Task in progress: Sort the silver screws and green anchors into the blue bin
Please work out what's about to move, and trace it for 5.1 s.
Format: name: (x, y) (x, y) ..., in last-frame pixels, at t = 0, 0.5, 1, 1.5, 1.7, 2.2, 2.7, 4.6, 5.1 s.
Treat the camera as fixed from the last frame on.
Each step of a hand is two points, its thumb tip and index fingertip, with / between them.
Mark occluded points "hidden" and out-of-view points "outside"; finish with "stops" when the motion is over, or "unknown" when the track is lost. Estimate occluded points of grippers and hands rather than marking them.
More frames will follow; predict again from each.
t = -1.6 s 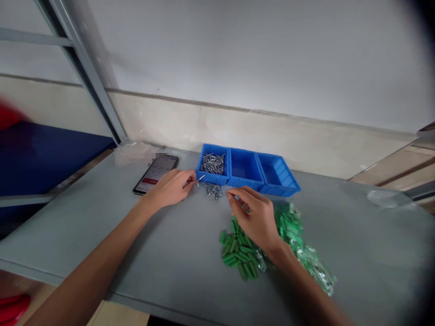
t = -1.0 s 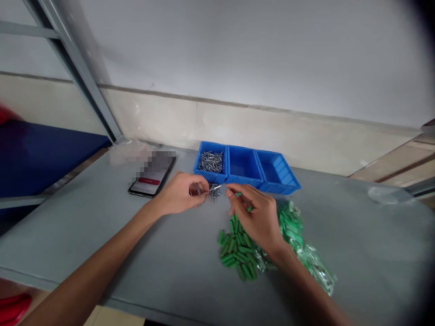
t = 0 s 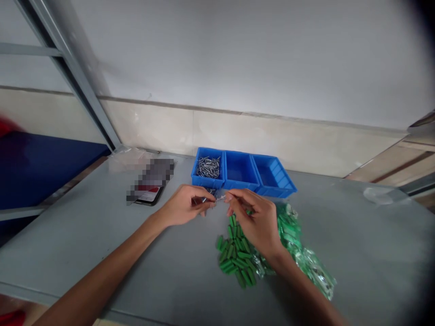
silver screw: (220, 198) (217, 198) (247, 146) (227, 171) (222, 179) (211, 192) (212, 194) hidden hidden
left hand: (215, 204)/(216, 206) (211, 197)/(208, 206) (198, 180)/(198, 188) (193, 192)/(200, 192) (194, 194)/(196, 196) (202, 194)/(204, 197) (209, 197)/(211, 198) (206, 200)/(203, 200) (203, 197)/(202, 200)
right hand: (230, 198)/(225, 199) (226, 199)/(223, 202) (252, 171)/(249, 160) (228, 185)/(223, 187) (222, 195)/(217, 196) (221, 197)/(215, 198) (217, 198)/(212, 201) unknown

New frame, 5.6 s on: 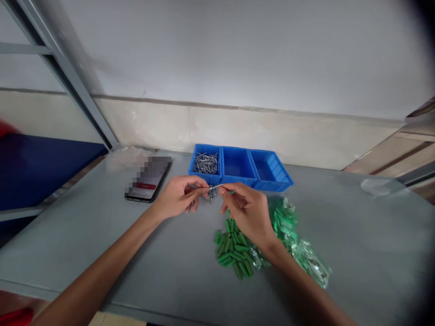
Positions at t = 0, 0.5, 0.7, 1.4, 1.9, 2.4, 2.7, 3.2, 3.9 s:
silver screw: (215, 187) (214, 190) (210, 191) (264, 146) hidden hidden hidden hidden hidden
left hand: (210, 190)/(210, 194) (208, 190)/(210, 191) (207, 185)/(210, 184) (204, 190)/(205, 183) (200, 201)/(205, 199) (202, 201)/(206, 199) (203, 201)/(208, 198) (203, 199)/(206, 200) (204, 198)/(204, 200)
right hand: (223, 191)/(218, 193) (223, 194)/(220, 200) (218, 201)/(214, 207) (263, 172)/(255, 165) (219, 192)/(216, 193) (217, 203)/(216, 204) (217, 204)/(216, 205) (215, 201)/(214, 200) (219, 201)/(215, 203)

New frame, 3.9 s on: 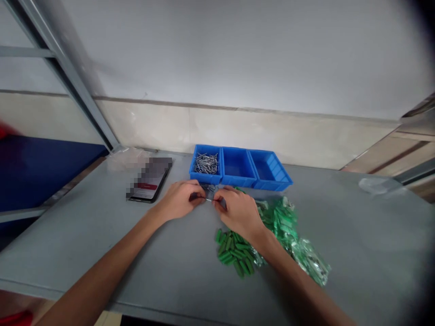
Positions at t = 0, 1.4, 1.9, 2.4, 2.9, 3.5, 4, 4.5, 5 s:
silver screw: (210, 200) (213, 193) (213, 193) (213, 190) (213, 188) (210, 189) (206, 189) (202, 192) (228, 152)
left hand: (205, 198)/(205, 200) (212, 203)/(213, 205) (211, 204)/(216, 208) (211, 201)/(211, 204) (210, 198)/(209, 202) (207, 197)/(207, 199) (203, 193)/(204, 194) (201, 187)/(205, 184) (200, 188)/(202, 190)
right hand: (220, 201)/(216, 203) (218, 186)/(215, 184) (217, 187)/(215, 182) (219, 186)/(216, 185) (221, 184)/(218, 183) (218, 187)/(215, 186) (212, 193)/(209, 194) (208, 202)/(200, 201) (236, 173)/(228, 162)

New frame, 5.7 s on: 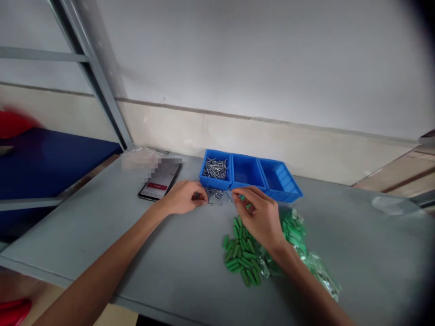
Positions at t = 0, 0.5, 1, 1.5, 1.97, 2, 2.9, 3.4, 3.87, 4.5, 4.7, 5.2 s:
silver screw: (227, 188) (219, 200) (219, 201) (220, 199) (220, 196) (221, 197) (219, 198) (221, 198) (234, 190) hidden hidden hidden
left hand: (204, 201)/(207, 203) (217, 200)/(216, 204) (217, 199)/(218, 200) (218, 200)/(218, 200) (217, 195)/(219, 199) (217, 195)/(219, 198) (216, 196)/(222, 195) (217, 198)/(218, 199) (217, 196)/(215, 201) (209, 190)/(204, 197) (210, 194)/(209, 195) (214, 197)/(214, 197)
right hand: (238, 197)/(232, 194) (228, 204)/(221, 202) (226, 205)/(221, 205) (228, 203)/(224, 202) (230, 203)/(223, 202) (229, 203)/(223, 202) (225, 205)/(220, 205) (228, 204)/(224, 203) (245, 195)/(241, 188) (245, 187)/(242, 180) (236, 198)/(233, 192) (238, 203)/(234, 202)

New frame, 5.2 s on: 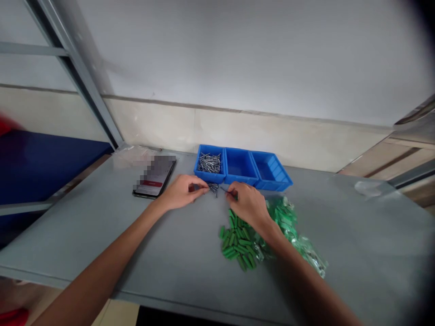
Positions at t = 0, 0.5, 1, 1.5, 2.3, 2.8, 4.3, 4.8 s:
silver screw: (224, 189) (218, 190) (218, 186) (216, 185) (212, 186) (216, 184) hidden hidden
left hand: (209, 191)/(209, 191) (214, 194)/(215, 192) (213, 190)/(213, 193) (212, 187)/(211, 188) (210, 179)/(215, 181) (210, 183)/(212, 185) (197, 172)/(196, 183) (202, 177)/(198, 188)
right hand: (232, 195)/(229, 194) (225, 194)/(222, 193) (224, 187)/(220, 186) (225, 187)/(221, 187) (215, 194)/(212, 194) (225, 185)/(222, 187) (220, 191)/(223, 197) (226, 195)/(223, 199)

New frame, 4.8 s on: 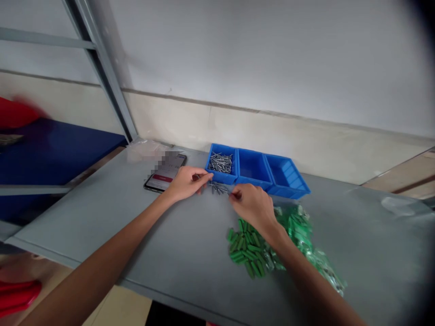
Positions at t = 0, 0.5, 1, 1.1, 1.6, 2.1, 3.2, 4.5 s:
silver screw: (228, 192) (229, 189) (233, 184) (233, 184) (234, 191) (234, 185) (231, 178) (232, 184)
left hand: (214, 175)/(208, 186) (227, 185)/(228, 182) (227, 186)/(228, 187) (228, 187)/(228, 189) (232, 200)/(231, 201) (230, 192)/(229, 195) (225, 175)/(229, 177) (227, 185)/(229, 184)
right hand: (237, 196)/(233, 199) (239, 194)/(234, 197) (243, 186)/(238, 188) stops

